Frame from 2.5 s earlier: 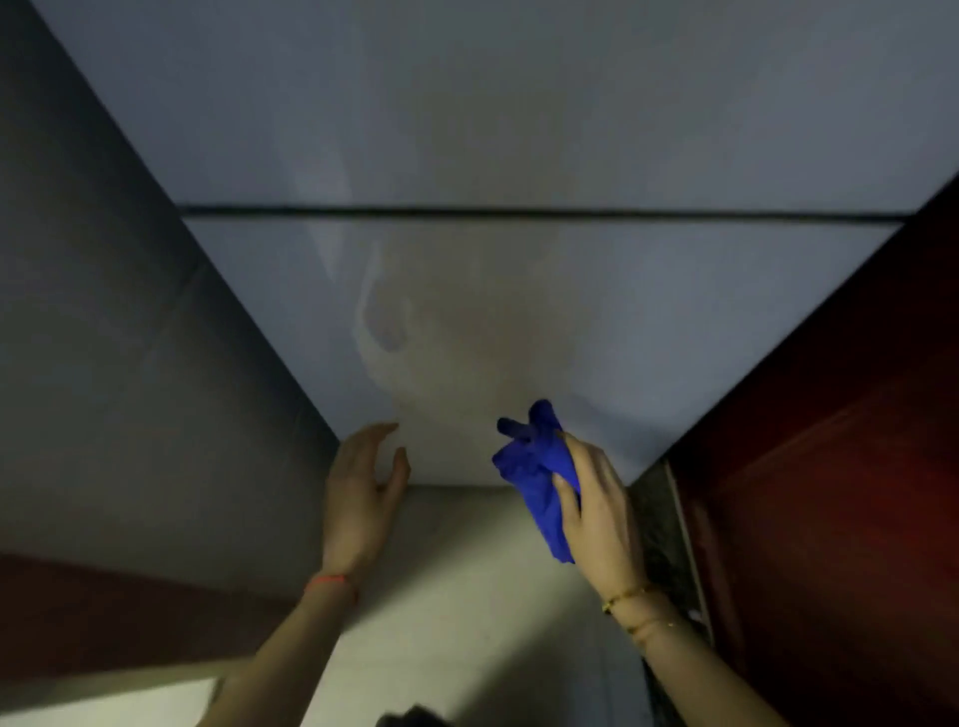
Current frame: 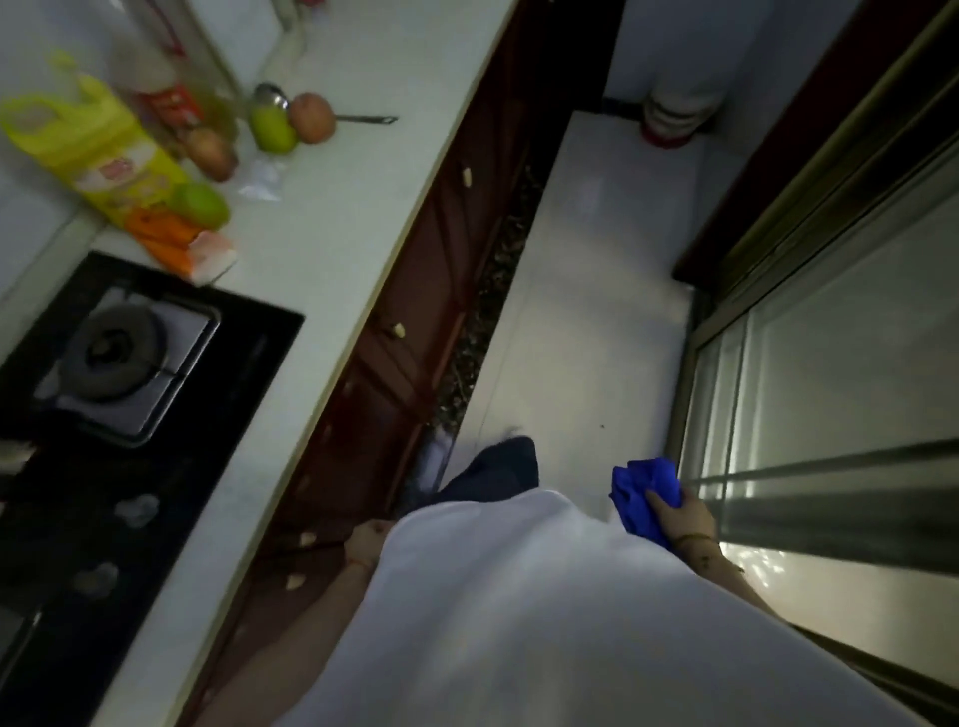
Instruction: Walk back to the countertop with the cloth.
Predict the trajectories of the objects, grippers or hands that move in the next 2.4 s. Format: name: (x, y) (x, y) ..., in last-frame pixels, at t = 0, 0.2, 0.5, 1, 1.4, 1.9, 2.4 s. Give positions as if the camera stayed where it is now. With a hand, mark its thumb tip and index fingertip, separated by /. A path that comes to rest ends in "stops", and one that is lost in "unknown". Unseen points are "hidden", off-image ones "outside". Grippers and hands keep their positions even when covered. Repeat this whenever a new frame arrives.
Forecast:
blue cloth: (644, 495) (673, 414) (696, 345) (723, 111) (687, 37) outside outside
right hand: (648, 493)/(664, 499) (679, 402)/(693, 413) (694, 345)/(704, 363) (726, 97)/(739, 114) (691, 25)/(696, 41) outside outside

